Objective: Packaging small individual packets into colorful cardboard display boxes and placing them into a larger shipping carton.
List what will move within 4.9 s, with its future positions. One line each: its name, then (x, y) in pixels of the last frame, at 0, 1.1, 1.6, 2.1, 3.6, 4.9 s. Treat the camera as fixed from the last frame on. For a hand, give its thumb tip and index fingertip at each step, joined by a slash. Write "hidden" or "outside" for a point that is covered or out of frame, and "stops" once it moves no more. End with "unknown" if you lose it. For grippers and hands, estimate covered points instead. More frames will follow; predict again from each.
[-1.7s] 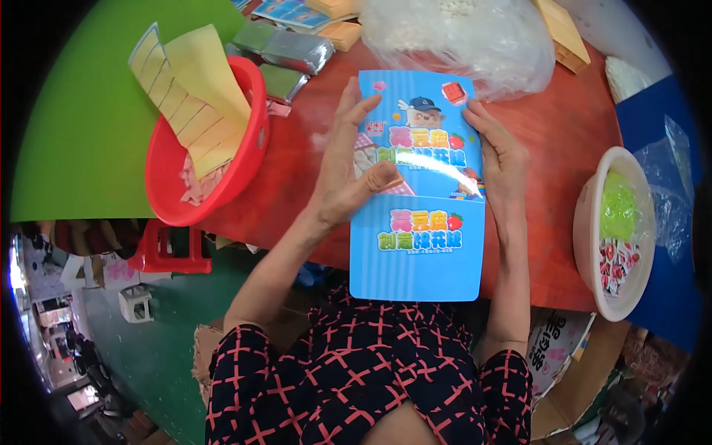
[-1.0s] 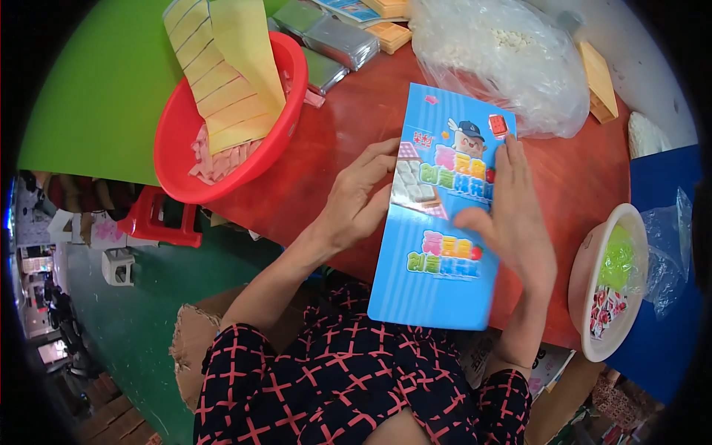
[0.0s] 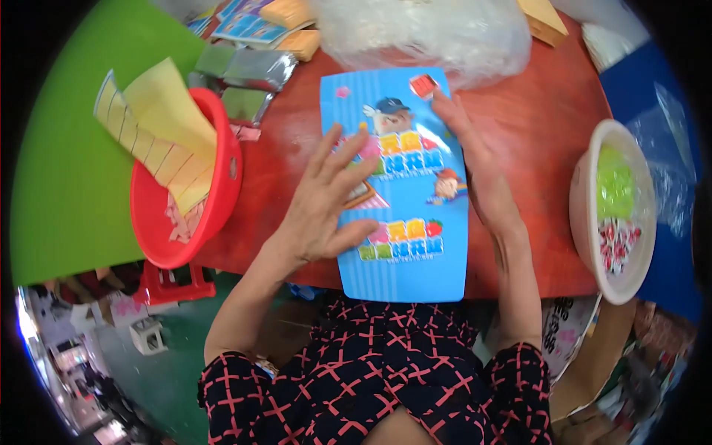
blue cartoon-printed display box: (395, 156) (414, 123) (417, 119) (416, 116) (408, 123) (416, 133)
left hand: (372, 220)/(377, 159) (389, 184)/(394, 116) (392, 164)/(402, 121) (387, 173)/(383, 122) (346, 52)/(387, 12) (373, 135)/(374, 63)
right hand: (443, 168)/(436, 105) (431, 210)/(440, 122) (452, 172)/(441, 123) (452, 173)/(442, 123) (483, 107)/(541, 58) (474, 142)/(528, 102)

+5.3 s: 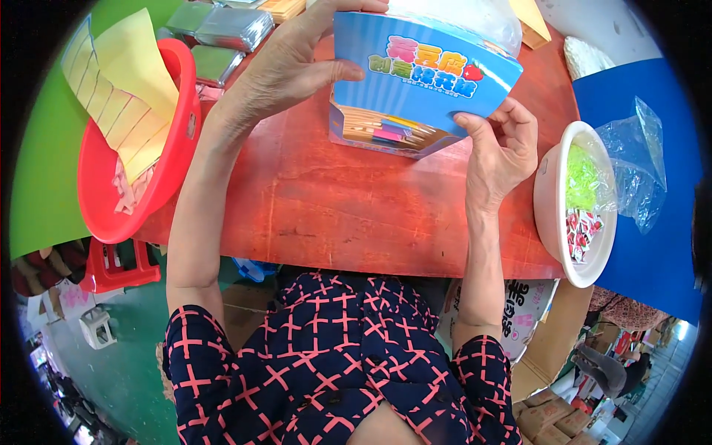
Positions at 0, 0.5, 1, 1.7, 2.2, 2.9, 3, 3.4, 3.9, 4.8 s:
blue cartoon-printed display box: (409, 89) (403, 85) (410, 74) (406, 76) (404, 79) (390, 69) (381, 64) (384, 66) (397, 69) (428, 127)
left hand: (357, 82)/(385, 10) (349, 86)/(387, 20) (348, 97)/(390, 40) (353, 147)/(381, 86) (358, 131)/(377, 92) (376, 140)/(342, 62) (377, 141)/(342, 69) (377, 146)/(361, 102) (370, 144)/(348, 105) (432, 124)/(457, 88)
right hand: (461, 111)/(492, 96) (448, 122)/(475, 116) (459, 122)/(494, 76) (451, 146)/(463, 110) (439, 148)/(436, 107) (393, 145)/(391, 74) (380, 148)/(380, 73) (412, 152)/(381, 91) (406, 159)/(371, 102) (384, 203)/(385, 162)

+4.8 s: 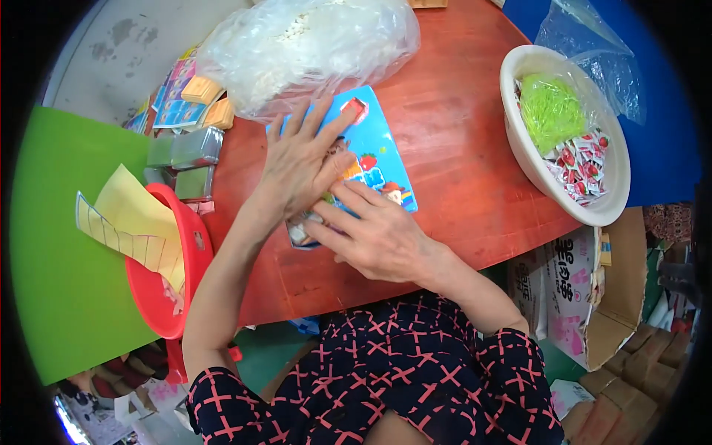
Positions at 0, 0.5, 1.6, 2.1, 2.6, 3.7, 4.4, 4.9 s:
blue cartoon-printed display box: (343, 167) (335, 175) (355, 183) (365, 173) (309, 254) (288, 261) (228, 396) outside
left hand: (351, 158)/(354, 112) (346, 173)/(347, 124) (310, 162)/(305, 149) (354, 183)/(317, 168) (303, 286)/(287, 242) (320, 344)/(297, 303) (263, 430)/(253, 400) outside
right hand: (341, 246)/(314, 221) (362, 256)/(361, 168) (376, 131)/(364, 101) unknown

